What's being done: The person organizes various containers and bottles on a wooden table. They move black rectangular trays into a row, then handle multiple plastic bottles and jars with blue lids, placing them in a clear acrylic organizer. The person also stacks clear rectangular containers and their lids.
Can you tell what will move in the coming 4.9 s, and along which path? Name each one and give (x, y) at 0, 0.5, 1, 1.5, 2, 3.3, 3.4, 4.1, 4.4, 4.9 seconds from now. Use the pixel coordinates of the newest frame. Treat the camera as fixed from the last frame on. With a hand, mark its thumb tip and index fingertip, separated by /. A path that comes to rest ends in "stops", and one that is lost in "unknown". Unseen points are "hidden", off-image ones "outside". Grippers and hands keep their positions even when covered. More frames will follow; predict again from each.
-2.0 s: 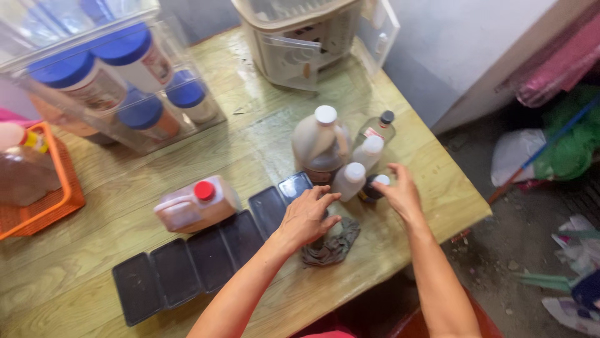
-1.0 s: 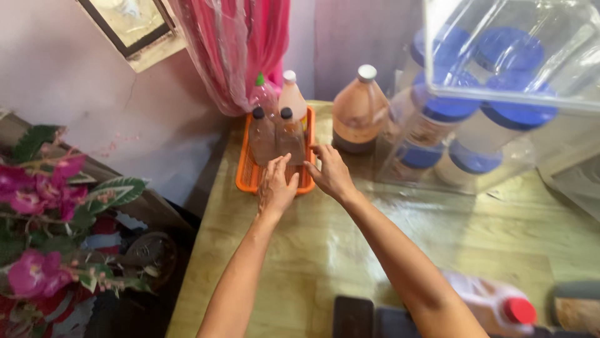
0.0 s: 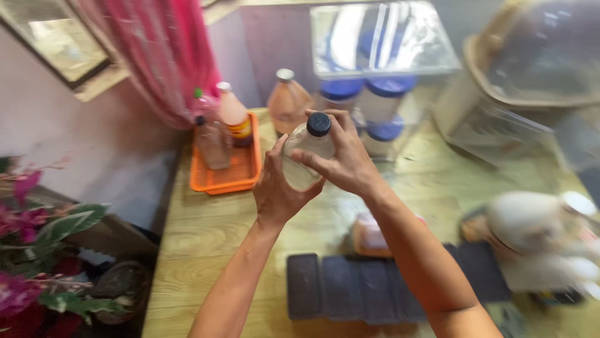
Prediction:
clear glass bottle with black cap: (307, 155) outside outside outside stops
clear glass bottle with black cap: (213, 145) (213, 145) (213, 145) (213, 145) (213, 145) (205, 157) (215, 156) (583, 247) outside outside
left hand: (324, 178)/(283, 137) outside/(594, 241) outside (592, 277)/outside (363, 208)/(370, 193) (228, 176)/(184, 152) (235, 168)/(193, 140) (548, 284)/(546, 197) outside outside
right hand: (294, 157)/(308, 110) outside outside outside (400, 189)/(407, 169) (201, 154)/(204, 137) (210, 151)/(220, 134) (554, 283)/(596, 213) outside (578, 316)/outside

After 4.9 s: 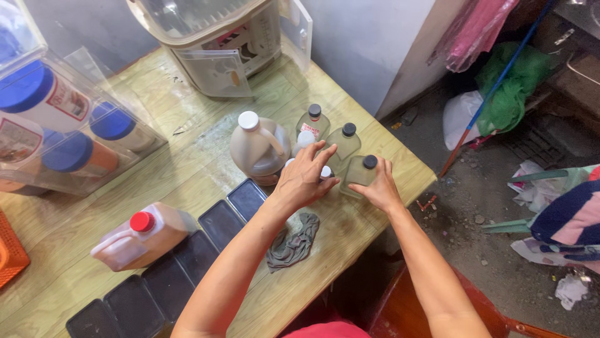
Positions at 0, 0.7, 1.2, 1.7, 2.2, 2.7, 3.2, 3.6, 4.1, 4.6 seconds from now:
clear glass bottle with black cap: (360, 176) (349, 181) stops
white-capped sauce bottle with yellow label: outside outside outside outside outside (20, 191) (405, 80) (358, 100) (323, 111) (323, 111)
left hand: (337, 182)/(334, 146) (196, 230)/(183, 199) outside outside outside (61, 239)/outside (309, 148)/(308, 115) (317, 142)/(319, 108) (303, 140)/(305, 103) (88, 209)/(57, 180)
right hand: (350, 187)/(371, 155) (217, 192)/(210, 176) outside outside outside outside (406, 31)/(435, 30) (356, 83)/(371, 77) (315, 81)/(325, 59) (67, 173)/(53, 161)

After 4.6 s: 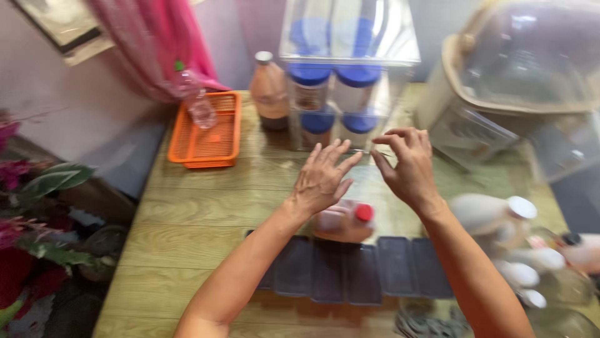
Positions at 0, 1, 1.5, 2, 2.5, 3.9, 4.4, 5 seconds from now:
clear plastic bottle with green cap: (195, 97) (185, 104) (206, 111) (432, 165) outside hidden hidden hidden
left hand: (351, 180)/(360, 152) (197, 161)/(186, 138) (224, 141)/(183, 101) (423, 222)/(402, 136) outside (341, 166)/(340, 140) (251, 148)/(250, 130) (299, 138)/(316, 129)
right hand: (374, 153)/(376, 141) (180, 100)/(176, 74) (193, 91)/(198, 69) (400, 193)/(457, 126) outside (343, 158)/(347, 146) (285, 129)/(284, 114) (290, 157)/(291, 138)

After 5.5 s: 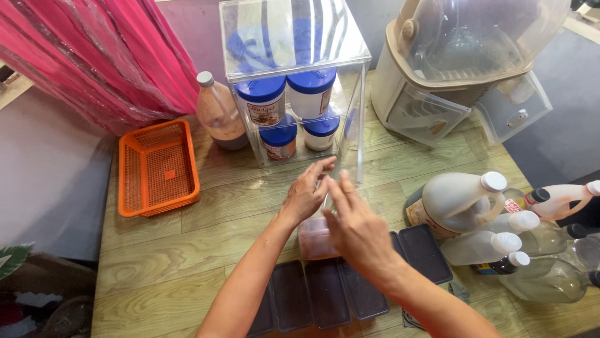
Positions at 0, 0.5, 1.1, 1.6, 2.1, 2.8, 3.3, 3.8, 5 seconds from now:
clear acrylic organizer door: (352, 131) (339, 122) stops
large labeled jar with blue lid: (262, 100) (260, 95) (265, 95) (246, 136) (199, 278) (190, 260) stops
large white jar with blue lid: (310, 91) (310, 91) (310, 91) (310, 91) (310, 91) (315, 76) (313, 81) (223, 151) hidden
large plastic jar with blue lid: (253, 52) (253, 52) (253, 52) (253, 52) (253, 52) (253, 52) (253, 52) hidden (258, 39)
left hand: (330, 177)/(333, 157) (263, 174)/(256, 154) (237, 160)/(236, 146) (226, 157)/(223, 142) (199, 272)/(185, 268) (262, 158)/(253, 138) (275, 127)/(269, 110) (214, 163)/(204, 152) (248, 127)/(228, 97)
right hand: (326, 211)/(334, 180) (247, 126)/(275, 101) (250, 110)/(279, 101) (241, 163)/(269, 144) (210, 269)/(212, 245) (301, 98)/(336, 89) (299, 92)/(326, 79) (222, 181)/(243, 154) (270, 77)/(287, 60)

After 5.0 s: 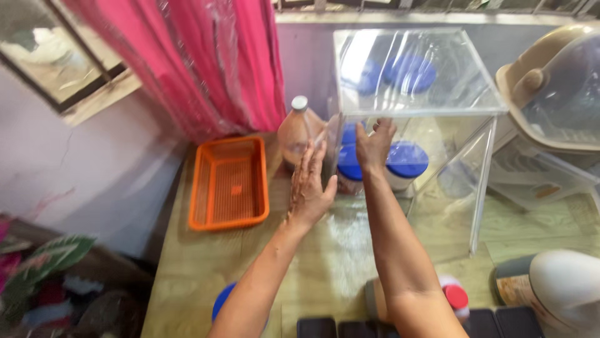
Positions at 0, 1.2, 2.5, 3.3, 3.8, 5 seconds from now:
large plastic jar with blue lid: (361, 84) (287, 245) (205, 326) stops
small blue-lidded jar with reddish contents: (350, 169) (350, 169) (361, 162) (362, 161) (339, 211) (251, 255)
left hand: (334, 177)/(321, 143) (284, 254)/(256, 230) (340, 212)/(334, 184) (312, 216)/(307, 190) (257, 250)/(246, 227) (320, 227)/(315, 207)
right hand: (359, 122)/(381, 108) (301, 264)/(313, 235) (342, 174)/(374, 165) (340, 170)/(378, 156) (320, 221)/(353, 203) (373, 186)/(383, 181)

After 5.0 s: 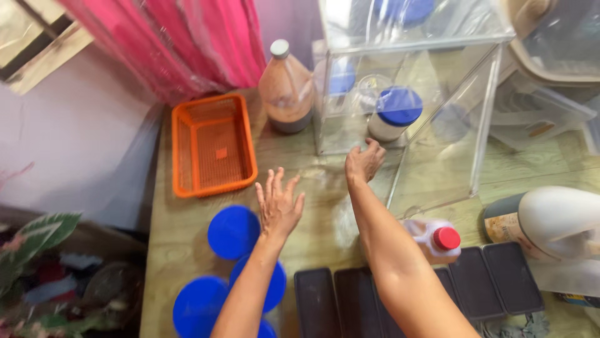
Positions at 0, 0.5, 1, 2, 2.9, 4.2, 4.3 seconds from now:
small blue-lidded jar with white contents: (395, 114) (398, 113) (374, 140) (283, 248) hidden (291, 247) (291, 247)
translucent jar with blue lid: (401, 17) (401, 17) (401, 17) (401, 17) (399, 6) (279, 186) (276, 193)
left hand: (303, 195)/(296, 175) (344, 167)/(340, 139) (317, 200)/(313, 173) (279, 259)/(251, 231) (349, 78)/(353, 31) (245, 270)/(226, 242) (251, 271)/(231, 241)
right hand: (357, 147)/(367, 141) (375, 115)/(416, 115) (356, 146)/(390, 141) (296, 245)/(309, 223) (400, 18)/outside (275, 202)/(297, 171) (274, 208)/(293, 177)

